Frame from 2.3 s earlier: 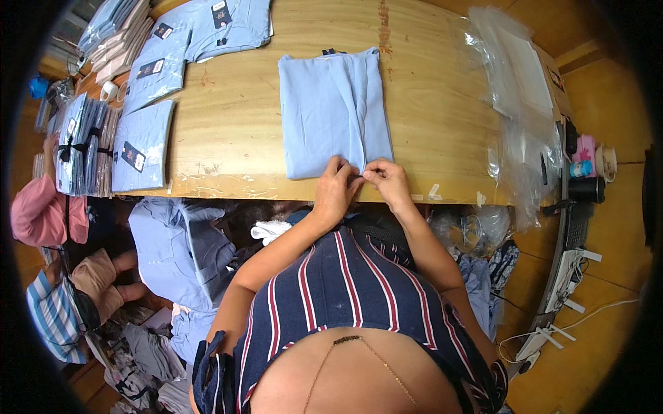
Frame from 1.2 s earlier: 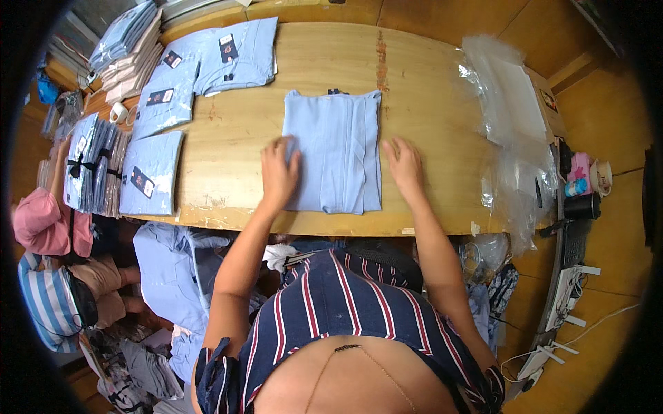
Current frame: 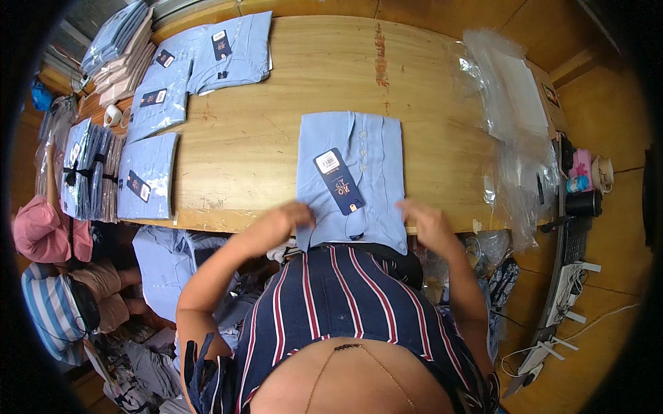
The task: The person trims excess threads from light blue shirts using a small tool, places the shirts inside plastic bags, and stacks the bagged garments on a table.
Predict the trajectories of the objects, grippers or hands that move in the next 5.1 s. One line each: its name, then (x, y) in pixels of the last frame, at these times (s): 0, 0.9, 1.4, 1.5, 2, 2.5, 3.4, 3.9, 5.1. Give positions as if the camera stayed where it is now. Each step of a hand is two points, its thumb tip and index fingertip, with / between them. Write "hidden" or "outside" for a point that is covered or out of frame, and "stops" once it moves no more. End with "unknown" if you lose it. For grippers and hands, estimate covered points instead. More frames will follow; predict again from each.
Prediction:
black thread snips: (540, 190) (540, 190) (545, 188) (546, 187) (550, 185) (391, 163) (378, 156) (385, 165) (383, 177)
left hand: (287, 227)/(310, 224) (327, 182)/(330, 150) (345, 174)/(342, 161) (352, 171)/(351, 163) (353, 166)/(345, 159) (347, 156)/(343, 155) (352, 159)/(349, 158) (350, 157)/(348, 153) (357, 176)/(349, 170)
right hand: (414, 216)/(403, 209) (400, 197)/(389, 192) (526, 175)/(527, 168) (548, 173)/(552, 171) (547, 192)/(552, 190) (387, 169)/(393, 155) (373, 165)/(378, 152) (375, 171)/(383, 160) (378, 181)/(381, 169)

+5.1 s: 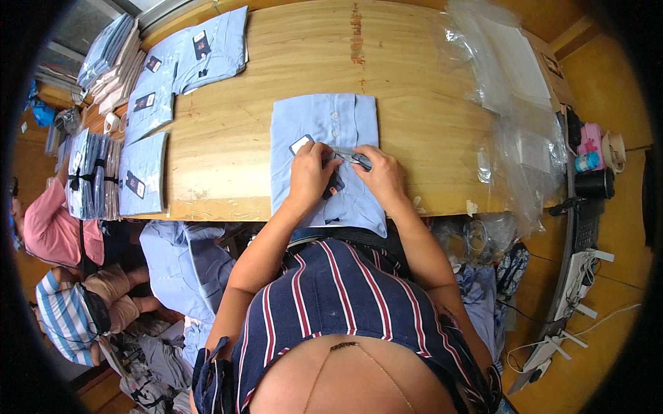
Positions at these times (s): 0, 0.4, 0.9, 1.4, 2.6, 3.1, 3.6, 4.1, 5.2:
black thread snips: (353, 158) (353, 158) (405, 133) (414, 130) stops
clear plastic bag: hidden hidden hidden hidden (495, 76) (341, 121) (305, 149) (314, 149) (283, 19)
left hand: (335, 159)/(326, 154) (336, 156)/(324, 153) (319, 139)/(315, 141) (274, 215)/(270, 212) (264, 235)/(261, 217) (323, 101)/(298, 82) (257, 96)/(241, 91) (379, 145)/(390, 114) outside
right hand: (356, 164)/(358, 150) (352, 163)/(356, 148) (404, 138)/(411, 126) (340, 154)/(340, 149) (509, 79)/(513, 82) (330, 187)/(332, 181) (439, 142)/(443, 126) (400, 154)/(405, 147) (384, 4)/outside

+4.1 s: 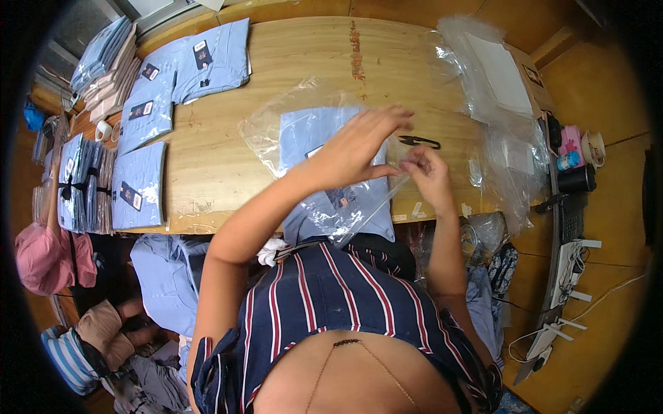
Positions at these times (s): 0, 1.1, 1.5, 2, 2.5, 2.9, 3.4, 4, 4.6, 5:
folded light blue shirt: (334, 178) (334, 178) (334, 178) (334, 178) (334, 178) (334, 179) (281, 146) (304, 198) (310, 196) (305, 191)
black thread snips: (420, 142) (420, 142) (420, 142) (420, 142) (420, 142) (420, 142) (441, 120) (456, 114) stops
clear plastic bag: (321, 160) (307, 33) (313, 47) (325, 72) (323, 93) (333, 172) (291, 147) (310, 191) (315, 187) (310, 182)
left hand: (391, 154)/(403, 125) outside (255, 67)/(253, 65) (278, 115)/(278, 112) (273, 152)/(271, 147) (287, 263)/(285, 261) (344, 224)/(348, 217) (342, 115)/(363, 106) (345, 111)/(354, 106) (302, 128)/(292, 115)
right hand: (403, 163)/(407, 156) (395, 26)/(376, 19) (387, 59)/(389, 59) (375, 109)/(378, 104) (378, 140)/(382, 136) (395, 245)/(397, 241) (427, 135)/(423, 124) (385, 151)/(391, 137) (348, 155)/(339, 154) (348, 143)/(342, 139)

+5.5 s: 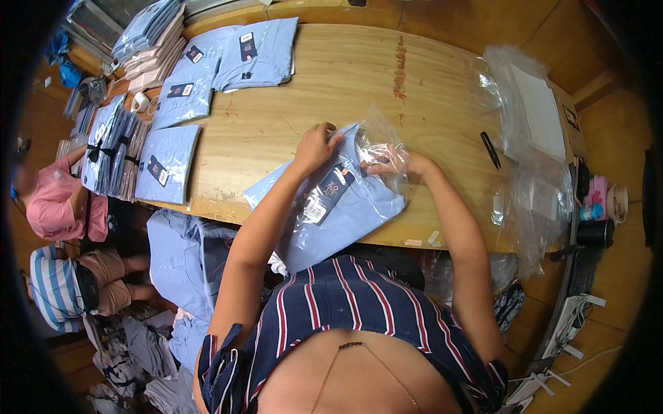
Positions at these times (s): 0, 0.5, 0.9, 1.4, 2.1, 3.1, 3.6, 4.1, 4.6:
folded light blue shirt: (329, 199) (330, 200) (336, 176) (385, 112) (379, 136) stops
clear plastic bag: (336, 191) (337, 193) (341, 171) (385, 121) (381, 144) stops
left hand: (343, 137)/(333, 129) (360, 133)/(346, 126) (355, 103)/(354, 104) (326, 143)/(341, 140) (403, 218)/(424, 199) unknown
right hand: (370, 174)/(364, 166) (374, 174)/(364, 172) (428, 180)/(419, 161) (437, 165)/(453, 120) (423, 226)/(426, 223) (401, 224)/(407, 211) (407, 236)/(407, 227) (379, 236)/(385, 223) (359, 248)/(357, 240)

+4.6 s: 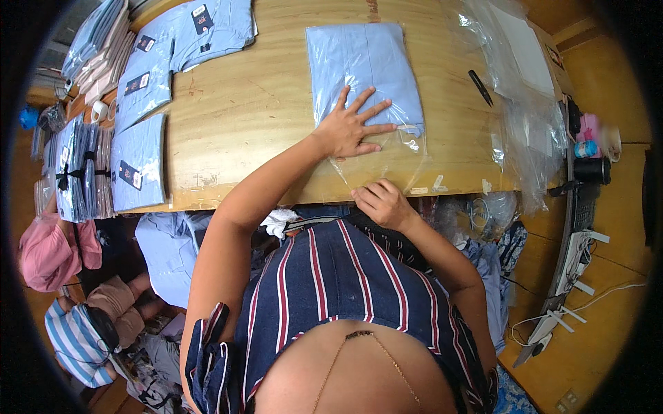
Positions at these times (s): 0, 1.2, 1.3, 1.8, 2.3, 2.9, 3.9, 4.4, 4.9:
folded light blue shirt: (364, 81) (364, 81) (364, 81) (363, 92) (349, 87) (357, 142) stops
clear plastic bag: (366, 93) (362, 97) (363, 94) (362, 92) (349, 87) (357, 142) stops
left hand: (381, 148)/(396, 126) (326, 205)/(333, 172) (328, 195)/(334, 167) (309, 128)/(309, 133) (309, 113)/(304, 118) (311, 132)/(296, 115) (361, 104)/(349, 78) (366, 122)/(359, 96) (364, 112)/(363, 91)
right hand: (362, 206)/(358, 197) (437, 159)/(440, 155) (435, 142)/(435, 136) (431, 88)/(427, 87) (401, 75)/(404, 68) (420, 97)/(421, 81) (381, 90)/(396, 71) (372, 113)/(377, 92) (374, 102)/(377, 81)

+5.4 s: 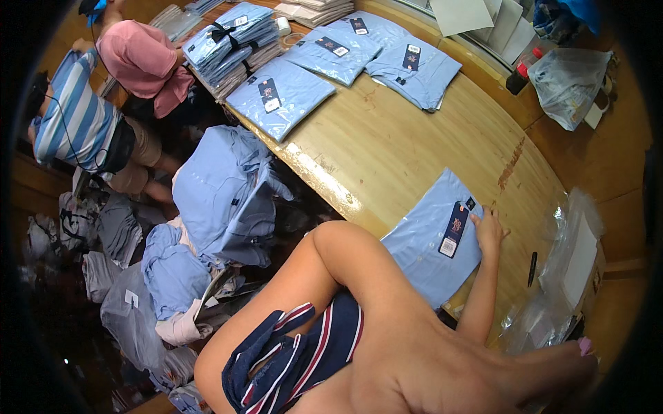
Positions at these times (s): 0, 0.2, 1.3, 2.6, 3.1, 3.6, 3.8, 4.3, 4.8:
folded light blue shirt: (435, 240) (434, 239) (374, 17) (375, 23) stops
clear plastic bag: (435, 240) (434, 239) (374, 17) (375, 23) stops
folded light blue shirt: (416, 70) (416, 70) (416, 70) (433, 68) (468, 206) (463, 220) stops
clear plastic bag: hidden hidden hidden hidden hidden (523, 327) (555, 335) (551, 319) (580, 336)
right hand: (474, 217)/(485, 208) (474, 216)/(486, 208) (408, 35)/(417, 36) (438, 95)/(440, 91) (460, 249)/(467, 244) (531, 332)/(529, 335) (570, 334)/(569, 331) (548, 327)/(568, 322) unknown

